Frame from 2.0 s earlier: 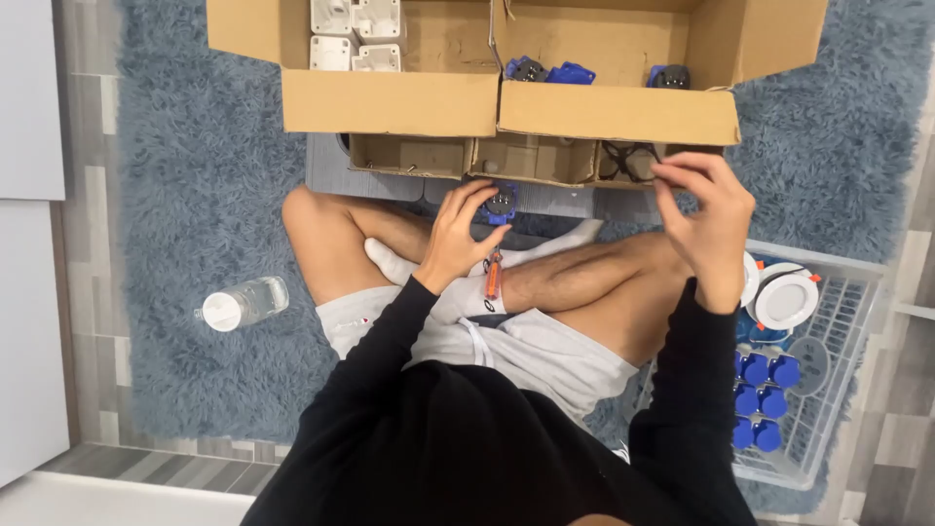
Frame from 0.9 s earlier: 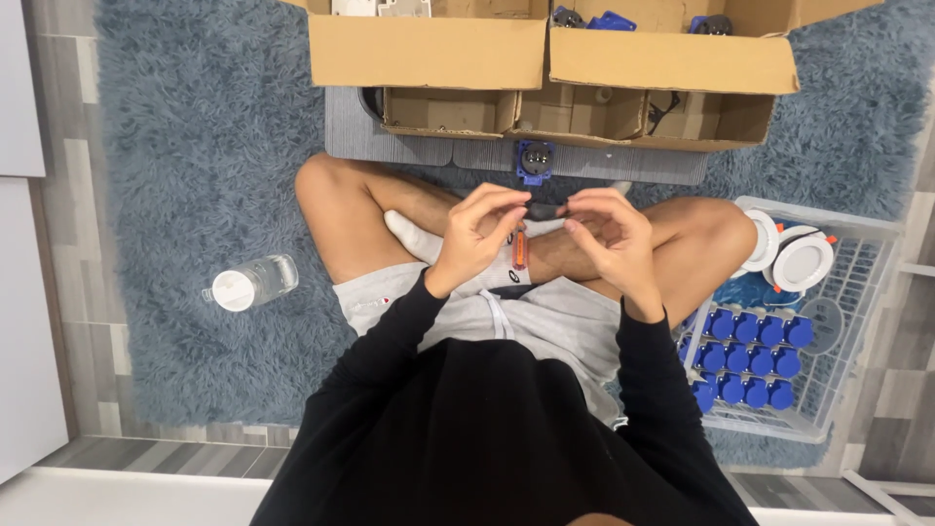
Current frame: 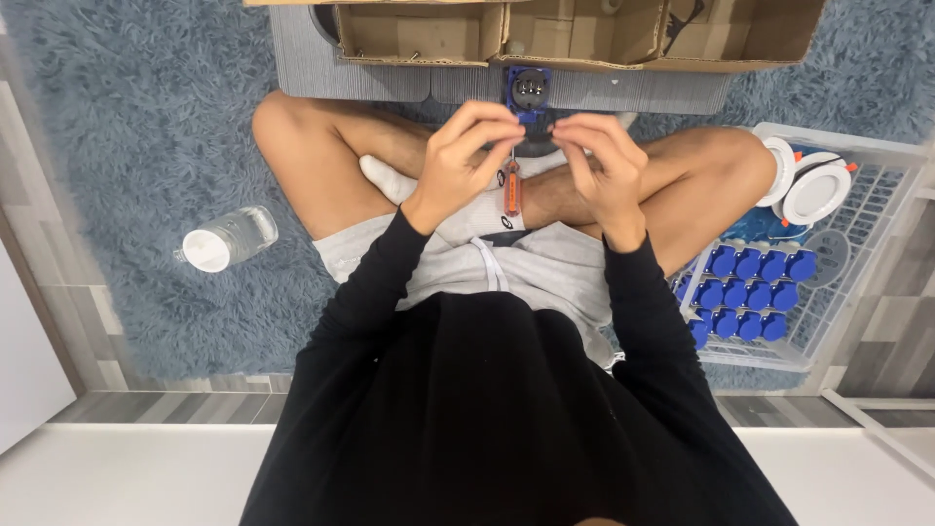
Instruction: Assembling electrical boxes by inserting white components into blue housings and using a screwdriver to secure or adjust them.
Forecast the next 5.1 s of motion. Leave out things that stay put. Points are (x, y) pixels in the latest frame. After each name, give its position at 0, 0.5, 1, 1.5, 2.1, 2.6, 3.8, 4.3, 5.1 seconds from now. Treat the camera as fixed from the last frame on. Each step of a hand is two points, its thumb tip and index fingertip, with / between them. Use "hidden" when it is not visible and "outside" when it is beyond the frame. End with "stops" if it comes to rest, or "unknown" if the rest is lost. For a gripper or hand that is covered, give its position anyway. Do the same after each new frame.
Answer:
blue socket with black terminal core: (527, 91) (527, 91) (527, 91) (534, 91) (527, 92) (526, 93) (643, 142) (682, 154) (679, 153)
black rubber gasket: (536, 134) (533, 81) (530, 86) (532, 89) (525, 92) (524, 95) (637, 139) (672, 152) (672, 150)
left hand: (515, 135)/(524, 136) (512, 108)/(519, 98) (510, 106)/(518, 99) (509, 110)/(515, 104) (533, 127)/(506, 80) (536, 128)/(500, 71) outside unknown
right hand: (556, 132)/(553, 132) (553, 105)/(552, 95) (549, 104)/(547, 97) (552, 109)/(551, 105) (546, 112)/(544, 111) (545, 115)/(542, 113) (682, 126)/(660, 91) (712, 151)/(697, 112) (702, 166)/(665, 111)

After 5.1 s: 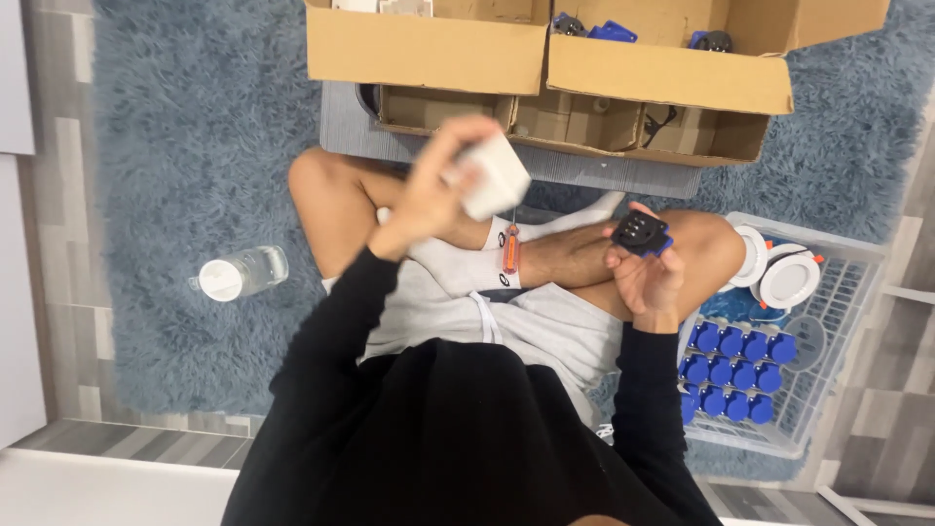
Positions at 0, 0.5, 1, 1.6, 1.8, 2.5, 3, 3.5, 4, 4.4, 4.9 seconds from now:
blue socket with black terminal core: (641, 234) (597, 207) (536, 188) (533, 190) (535, 188) (520, 220) (475, 230) (462, 239) (463, 235) (458, 231) (462, 238)
black rubber gasket: (640, 234) (593, 207) hidden hidden hidden hidden hidden hidden hidden hidden hidden
white plastic socket box: (491, 175) (530, 192) (524, 188) (521, 191) (523, 189) (505, 216) (479, 219) (463, 224) (473, 223) (472, 223) (475, 231)
small white cable plug: (514, 142) (514, 142) (514, 142) (514, 142) (514, 142) hidden hidden hidden hidden (568, 149) (504, 241)
left hand: (474, 175)/(488, 127) (534, 216)/(525, 172) (528, 211)/(524, 167) (544, 214)/(525, 169) (545, 209)/(526, 166) (502, 249)/(498, 190) (481, 227)/(480, 201) (472, 238)/(462, 208) (469, 234)/(460, 200) (463, 229)/(461, 196) (475, 238)/(472, 197)
right hand: (663, 248)/(634, 204) (588, 235)/(610, 190) (521, 206)/(550, 165) (515, 204)/(550, 167) (515, 202)/(552, 165) (502, 245)/(518, 190) (540, 194)/(539, 157) (504, 113)/(537, 121) (536, 120)/(560, 104) (563, 158)/(555, 136) (501, 248)/(502, 232)

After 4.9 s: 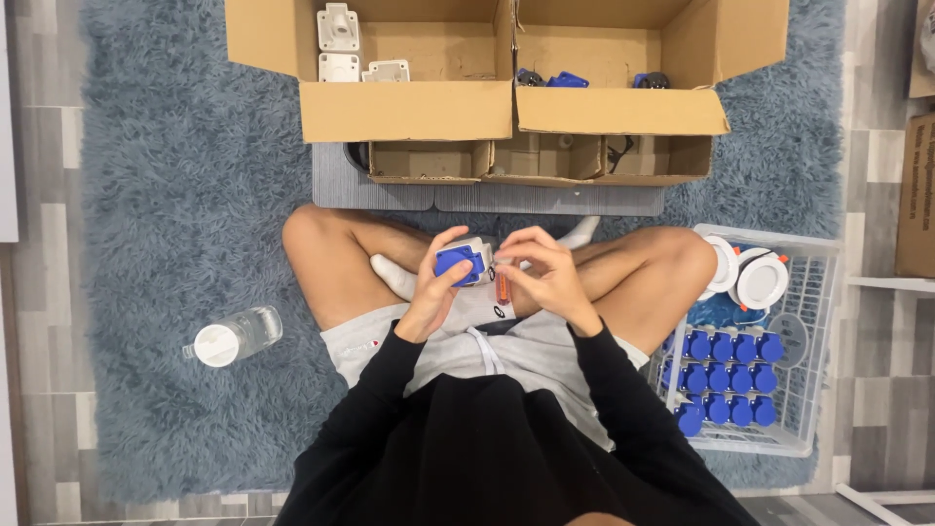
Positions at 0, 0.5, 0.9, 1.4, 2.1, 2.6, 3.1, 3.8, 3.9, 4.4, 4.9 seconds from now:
blue socket with black terminal core: (459, 264) (463, 275) (467, 279) (490, 299) (505, 273) (502, 226) (511, 206) (505, 192) (501, 189) (498, 197) (503, 191)
white plastic socket box: (470, 256) (470, 265) (473, 267) (486, 276) (502, 253) (499, 213) (498, 206) (490, 199) (489, 199) (489, 199) (495, 194)
orange-handled screwdriver: (503, 282) (503, 282) (503, 282) (503, 282) (497, 280) (493, 279) (591, 256) (461, 156) (456, 154) (479, 166) (586, 179)
left hand: (471, 261)/(463, 226) (478, 272)/(472, 238) (488, 279)/(477, 240) (513, 309)/(489, 259) (524, 287)/(510, 230) (517, 252)/(507, 197) (517, 230)/(502, 181) (501, 220)/(482, 178) (499, 220)/(482, 181) (508, 216)/(481, 179) (456, 182)/(432, 160)
right hand: (498, 267)/(497, 252) (499, 277)/(496, 264) (501, 281)/(498, 271) (504, 281)/(503, 272) (514, 265)/(502, 248) (503, 274)/(491, 269) (583, 266)/(594, 245) (470, 174)/(485, 161) (463, 170)/(477, 161) (489, 179)/(517, 168) (629, 186)/(671, 177)

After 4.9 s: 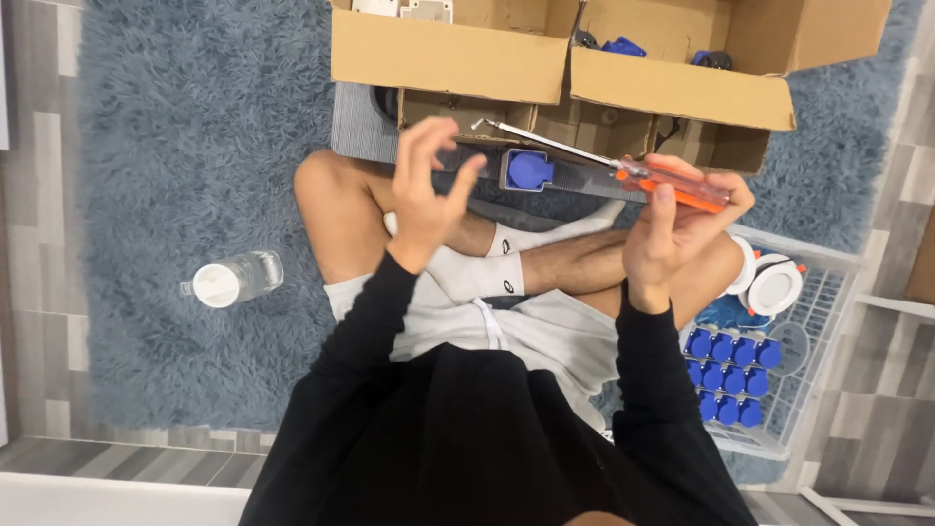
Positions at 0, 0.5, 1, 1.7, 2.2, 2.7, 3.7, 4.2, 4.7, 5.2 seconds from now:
orange-handled screwdriver: (628, 172) (652, 182) (653, 181) (655, 181) (656, 180) (686, 171) (679, 138) (693, 150) (686, 145) (704, 155)
small metal screw: (479, 123) (480, 132) (484, 134) (486, 140) (483, 146) (548, 191) (553, 162) (558, 164) hidden hidden
left hand: (485, 156)/(463, 129) (489, 134)/(493, 116) (482, 133)/(489, 122) (475, 142)/(475, 133) (474, 149)/(475, 139) (528, 213)/(534, 177) (527, 195)/(528, 169) stops
right hand: (671, 186)/(718, 183) (674, 186)/(717, 183) (676, 186)/(719, 182) (678, 188)/(721, 180) (676, 189)/(725, 174) (704, 167)/(808, 136) (618, 128)/(669, 63) (596, 122)/(642, 61) (590, 127)/(629, 57) (620, 140)/(627, 64)

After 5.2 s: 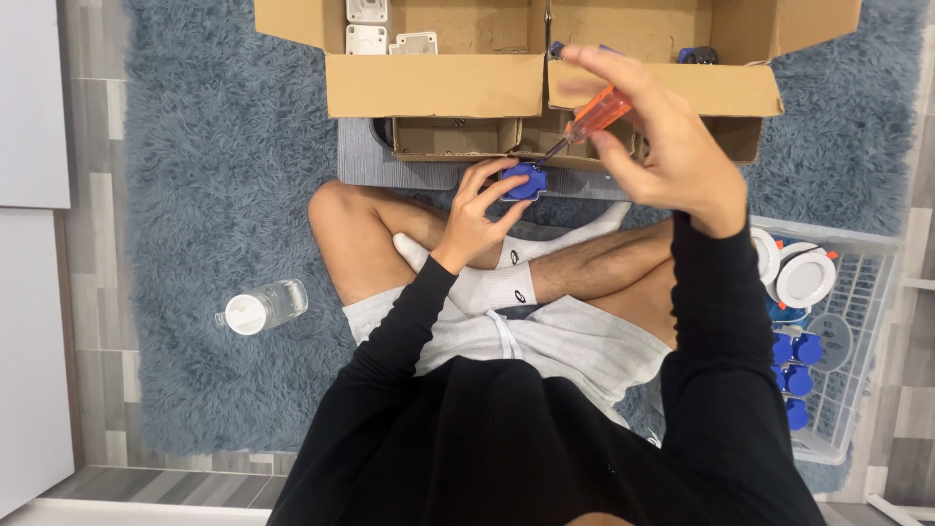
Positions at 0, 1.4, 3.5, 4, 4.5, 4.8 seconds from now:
right hand: (595, 135)/(582, 62) (549, 119)/(574, 67) unknown

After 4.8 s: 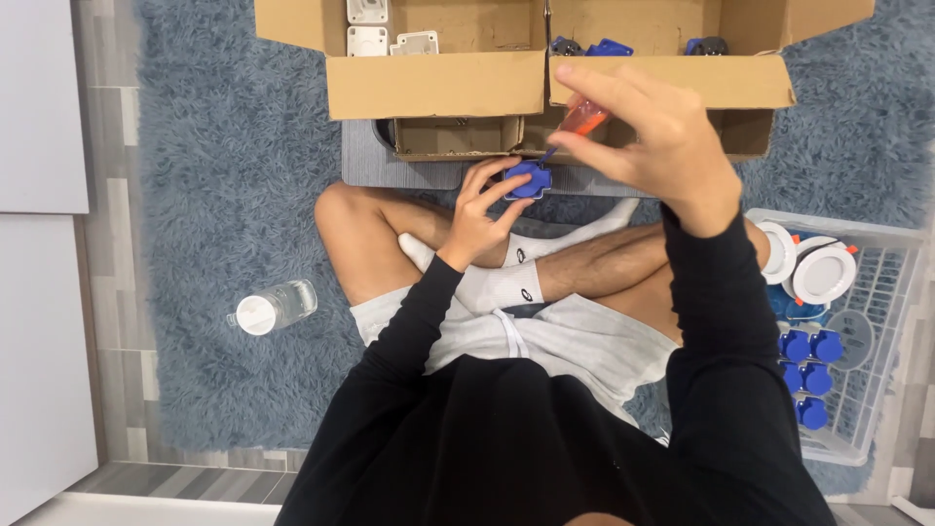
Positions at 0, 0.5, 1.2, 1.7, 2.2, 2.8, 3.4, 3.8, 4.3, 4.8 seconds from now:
orange-handled screwdriver: (574, 126) (577, 124) (577, 129) (564, 130) (574, 134) (522, 130) (601, 154) (611, 173) (624, 174) (627, 184)
small metal screw: hidden hidden hidden hidden hidden hidden (482, 122) (489, 143) (489, 142) (492, 154)
left hand: (529, 202)/(529, 177) (529, 203)/(529, 179) (530, 204)/(531, 180) (531, 204)/(530, 179) (531, 202)/(532, 180) (533, 198)/(527, 177) (489, 152)/(479, 128) (490, 145)/(497, 132) (480, 144)/(489, 136) (489, 152)/(496, 148)
right hand: (556, 135)/(563, 68) (576, 144)/(562, 63) (542, 114)/(561, 72) (555, 151)/(543, 89) (594, 133)/(629, 89) (524, 137)/(538, 116) (621, 164)/(662, 151) (639, 178)/(687, 168) (655, 179)/(707, 172) (657, 192)/(713, 181)

